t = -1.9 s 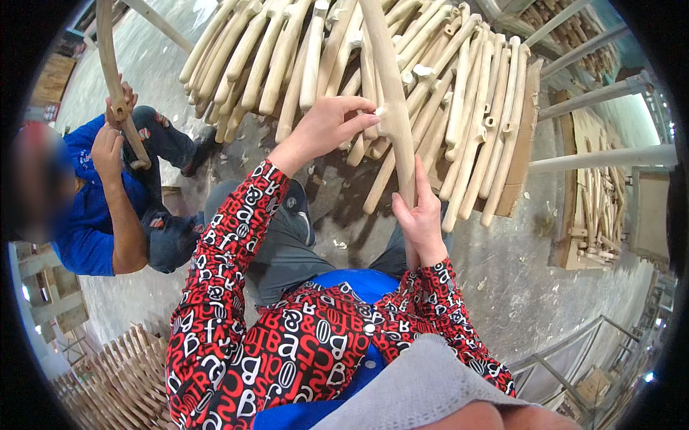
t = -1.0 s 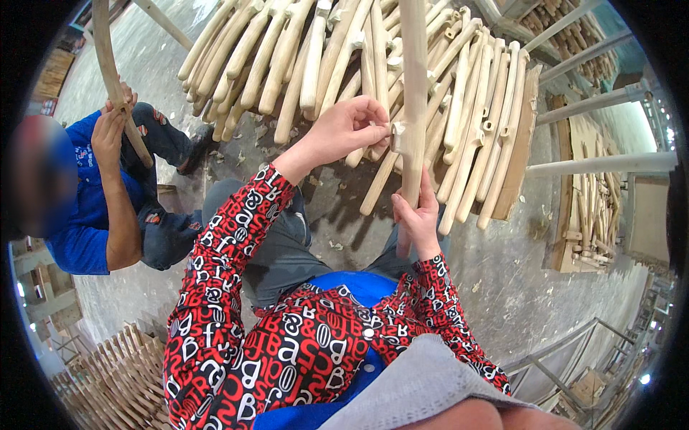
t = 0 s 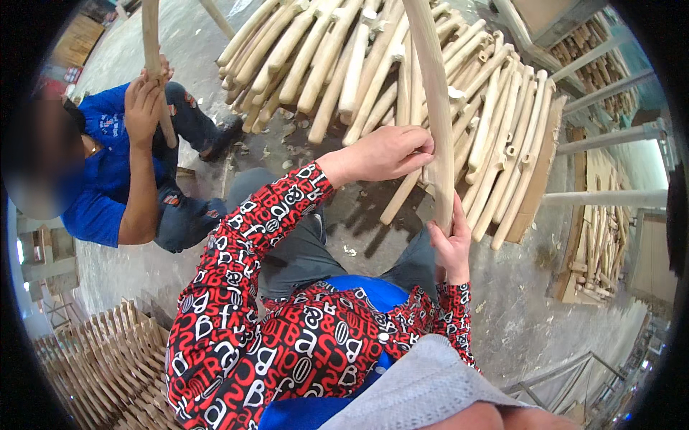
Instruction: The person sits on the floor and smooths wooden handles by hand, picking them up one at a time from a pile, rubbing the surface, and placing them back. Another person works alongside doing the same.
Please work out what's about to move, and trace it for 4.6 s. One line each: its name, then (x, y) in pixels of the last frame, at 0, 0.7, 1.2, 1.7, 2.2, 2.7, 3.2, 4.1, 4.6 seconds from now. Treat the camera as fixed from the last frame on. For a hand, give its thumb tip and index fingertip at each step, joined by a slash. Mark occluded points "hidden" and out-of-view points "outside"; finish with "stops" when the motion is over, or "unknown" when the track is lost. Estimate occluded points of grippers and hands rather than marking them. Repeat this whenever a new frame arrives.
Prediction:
curved wooden handle with socket: (439, 134) (447, 157) (450, 148) (422, 151) (434, 152) (436, 155) (442, 153) (431, 159) (429, 156)
left hand: (427, 162)/(422, 154) (430, 165)/(433, 154) (427, 150)/(432, 140) (405, 164)/(413, 157) (417, 148)/(422, 143) (413, 140)/(413, 151) (427, 152)/(443, 141) (418, 156)/(425, 151) (416, 139)/(419, 133)
right hand: (430, 225)/(449, 191) (428, 224)/(450, 191) (436, 216)/(460, 184) (432, 223)/(449, 190) (424, 228)/(432, 193) (420, 229)/(431, 192) (426, 226)/(438, 192) (423, 229)/(426, 202) (422, 227)/(424, 200)

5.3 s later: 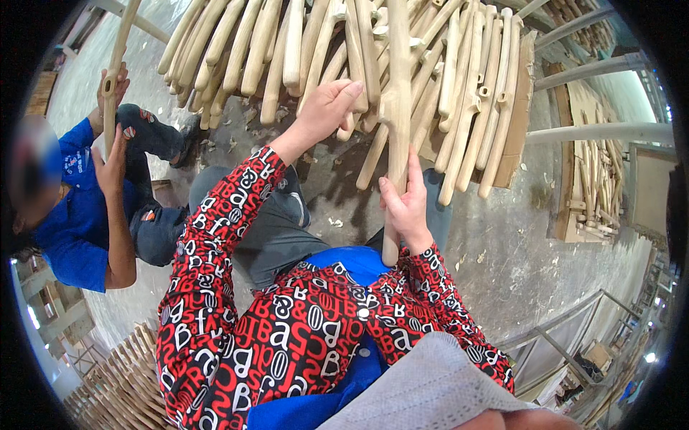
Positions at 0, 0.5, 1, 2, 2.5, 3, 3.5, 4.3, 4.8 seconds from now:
curved wooden handle with socket: (398, 102) (396, 92) (401, 88) (417, 92) (398, 87) (403, 92) (401, 92) (412, 102) (399, 106)
small thin scraping tool: hidden (377, 117) hidden hidden hidden (390, 101) (380, 86) (361, 60) hidden
left hand: (365, 88)/(364, 103) (371, 90)/(376, 91) (377, 102)/(381, 96) (391, 108)/(396, 114) (376, 99)/(383, 105) (385, 102)/(384, 104) (404, 111)/(388, 99) (354, 61)/(358, 53) (397, 119)/(405, 109)
right hand: (384, 184)/(408, 147) (386, 162)/(416, 126) (378, 166)/(412, 131) (385, 161)/(423, 128) (384, 157)/(415, 122) (390, 165)/(396, 133) (385, 171)/(388, 138) (432, 179)/(397, 139) (421, 180)/(389, 141)

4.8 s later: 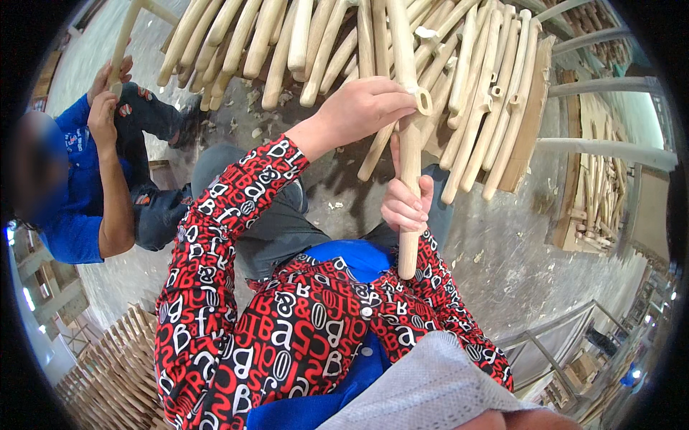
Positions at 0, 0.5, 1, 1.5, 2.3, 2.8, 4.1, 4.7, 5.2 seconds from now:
curved wooden handle with socket: (409, 99) (401, 95) (403, 106) (403, 107) (400, 104) (400, 105) (406, 120) (403, 124) (432, 104)
left hand: (406, 112)/(415, 103) (392, 90)/(390, 85) (381, 97)/(391, 93) (391, 112)/(401, 102) (388, 107)/(397, 99) (383, 83)/(385, 73) (391, 140)/(404, 132) (392, 143)/(401, 136) (398, 106)/(403, 114)
right hand: (426, 179)/(395, 134) (418, 179)/(387, 135) (422, 194)/(387, 147) (420, 195)/(387, 149) (419, 191)/(386, 148) (422, 196)/(386, 152) (419, 216)/(386, 181) (420, 221)/(385, 193) (416, 190)/(409, 150)

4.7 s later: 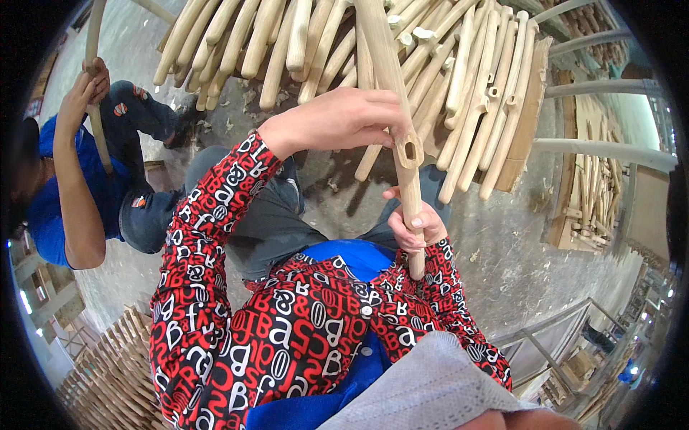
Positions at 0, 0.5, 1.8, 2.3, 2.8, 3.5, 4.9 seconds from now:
curved wooden handle with socket: (401, 124) (430, 104) (418, 110) (378, 103) (417, 103) (472, 77) (472, 77)
curved wooden handle with socket: (462, 59) (462, 59) (462, 59) (462, 59) (462, 59) (462, 59) (450, 89)
small thin scraping tool: hidden (404, 109) (397, 123) (372, 139) (388, 153) (407, 170) hidden
left hand: (390, 142)/(399, 135) (397, 106)/(401, 113) (395, 121)/(392, 131) (371, 134)/(369, 140) (382, 161)/(378, 164) (401, 166)/(393, 167) (388, 81)/(394, 85)
right hand: (418, 220)/(383, 193) (414, 190)/(406, 150) (403, 197)/(397, 161) (395, 203)/(392, 168) (404, 206)/(395, 167) (495, 120)/(508, 107) (429, 144)/(436, 127)

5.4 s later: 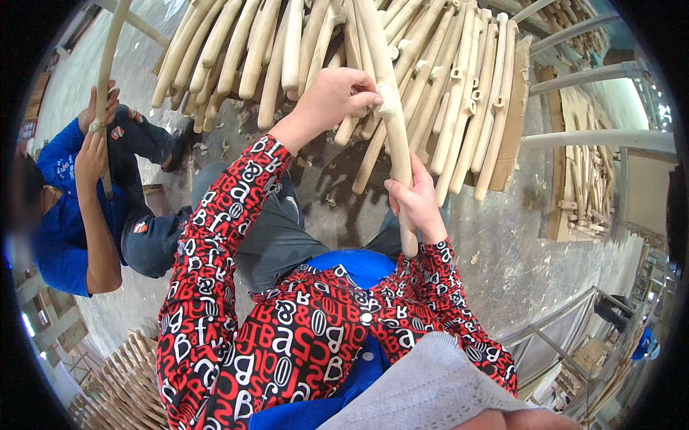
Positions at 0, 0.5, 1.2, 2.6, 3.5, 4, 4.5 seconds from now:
curved wooden handle with socket: (391, 107) (387, 101) (386, 115) (402, 87) (429, 84) (394, 88) (381, 90)
left hand: (380, 99)/(374, 93) (364, 99)/(359, 93) (312, 37)/(311, 33) (379, 89)/(383, 96) (377, 107)/(381, 110) (378, 100)/(377, 86) (373, 102)/(373, 97)
right hand: (387, 184)/(396, 148) (379, 189)/(392, 150) (383, 204)/(385, 165) (391, 173)/(416, 138) (404, 170)/(415, 134) (388, 179)/(403, 139) (385, 189)/(383, 149)

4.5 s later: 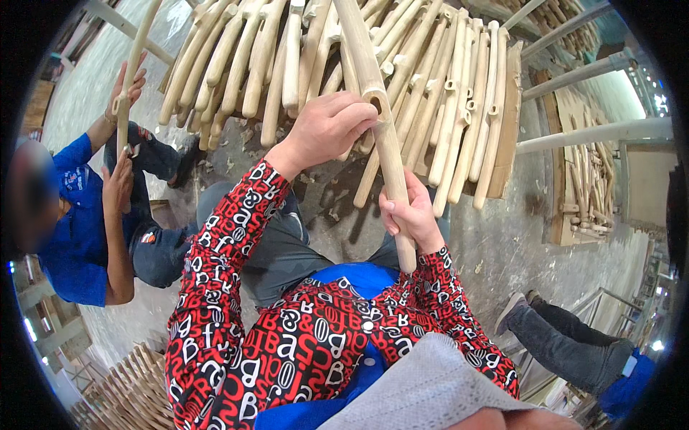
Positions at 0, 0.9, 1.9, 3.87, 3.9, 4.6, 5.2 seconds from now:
curved wooden handle with socket: (379, 107) (395, 105) (380, 108) (394, 104) (394, 103) (381, 113) (383, 110)
small thin scraping tool: (383, 116) (385, 114) hidden (384, 118) (384, 116) (330, 63) (368, 99)
left hand: (372, 120)/(371, 115) (380, 111)/(369, 121) (363, 117)/(359, 114) (376, 112)/(381, 121) (376, 112)/(381, 120) (338, 71)/(338, 72) (357, 93)/(362, 101)
right hand: (386, 204)/(384, 164) (385, 192)/(401, 158) (387, 192)/(405, 155) (375, 190)/(390, 151) (376, 189)/(391, 151) (392, 201)/(375, 162) (378, 192)/(384, 157)

